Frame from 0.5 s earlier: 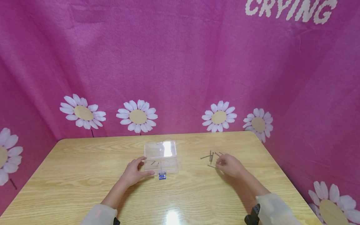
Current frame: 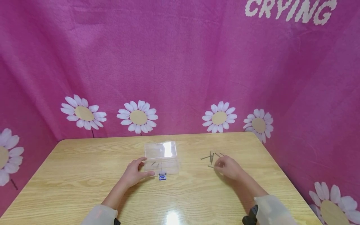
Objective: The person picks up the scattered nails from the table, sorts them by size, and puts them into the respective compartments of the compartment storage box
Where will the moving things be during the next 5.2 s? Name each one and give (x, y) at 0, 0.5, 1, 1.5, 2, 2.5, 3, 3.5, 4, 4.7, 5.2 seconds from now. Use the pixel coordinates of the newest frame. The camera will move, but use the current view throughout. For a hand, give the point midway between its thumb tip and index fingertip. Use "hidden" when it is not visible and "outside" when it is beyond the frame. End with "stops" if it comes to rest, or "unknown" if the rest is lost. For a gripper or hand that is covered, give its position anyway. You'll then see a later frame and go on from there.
thin metal nail: (213, 167) (212, 167) (212, 167) (211, 165) (207, 165) (203, 163) (198, 162) (192, 160) (186, 159) (177, 158) (170, 158)
right hand: (215, 164) (214, 165) (214, 165) (214, 163) (210, 163) (206, 161) (202, 159) (197, 158) (191, 157) (182, 156) (175, 156)

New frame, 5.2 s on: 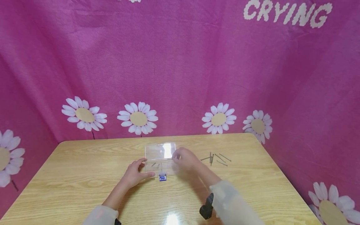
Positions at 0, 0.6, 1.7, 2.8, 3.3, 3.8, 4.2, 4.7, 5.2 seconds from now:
thin metal nail: (170, 159) (167, 161) (167, 163) (169, 166) stops
right hand: (175, 157) (172, 159) (172, 160) (187, 155) (200, 154) (210, 154) (218, 155) (223, 159) (226, 162)

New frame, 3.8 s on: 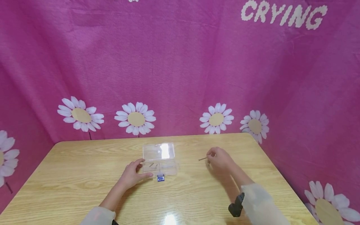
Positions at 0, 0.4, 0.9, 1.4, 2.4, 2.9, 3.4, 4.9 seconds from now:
right hand: (208, 154) (215, 155) (221, 159) (224, 162) (226, 162) (226, 161) (227, 161) (218, 158)

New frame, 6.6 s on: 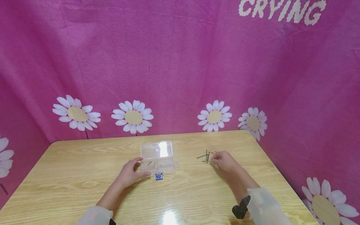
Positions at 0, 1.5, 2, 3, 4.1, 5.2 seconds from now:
thin metal nail: (207, 161) (207, 164) (207, 164) (202, 160) (186, 158) (169, 158)
right hand: (212, 159) (213, 159) (211, 162) (207, 158) (191, 156) (175, 156)

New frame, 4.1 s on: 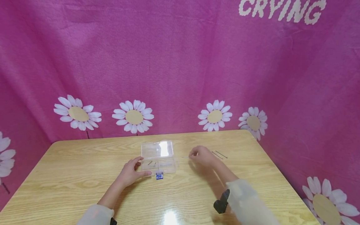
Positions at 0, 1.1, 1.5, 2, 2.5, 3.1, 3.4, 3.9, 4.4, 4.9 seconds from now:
thin metal nail: (186, 157) (169, 157) (165, 158) (164, 161) (164, 161) (165, 164) stops
right hand: (191, 155) (175, 156) (172, 156) (170, 157) (170, 157) (180, 153) (188, 152) (198, 152) (207, 152) (211, 155)

